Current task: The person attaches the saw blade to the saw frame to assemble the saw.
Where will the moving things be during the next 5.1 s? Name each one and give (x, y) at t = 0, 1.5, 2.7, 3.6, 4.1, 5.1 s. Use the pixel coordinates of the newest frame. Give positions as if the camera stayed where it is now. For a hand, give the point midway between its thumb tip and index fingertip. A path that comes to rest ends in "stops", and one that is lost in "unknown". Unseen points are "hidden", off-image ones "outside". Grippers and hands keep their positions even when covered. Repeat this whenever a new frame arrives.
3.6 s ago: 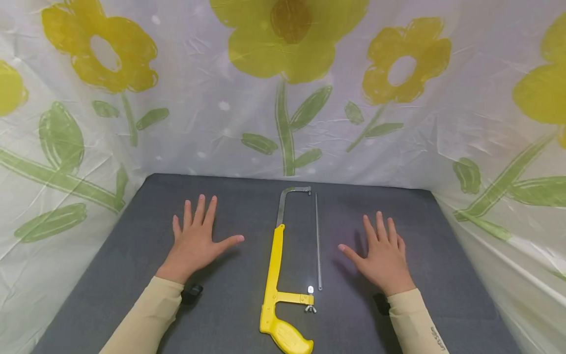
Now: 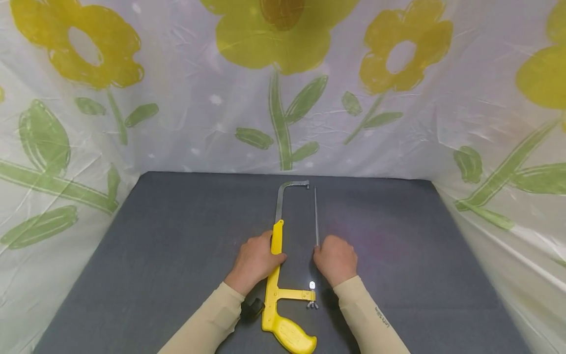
right hand: (315, 252) (315, 248) (310, 247) (307, 250) (306, 250) (312, 275)

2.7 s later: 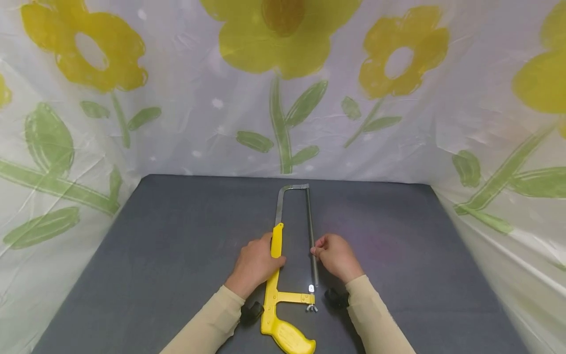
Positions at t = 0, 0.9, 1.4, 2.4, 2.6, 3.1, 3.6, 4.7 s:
right hand: (309, 249) (307, 252) (306, 252) (311, 277) (307, 300) (305, 309) stops

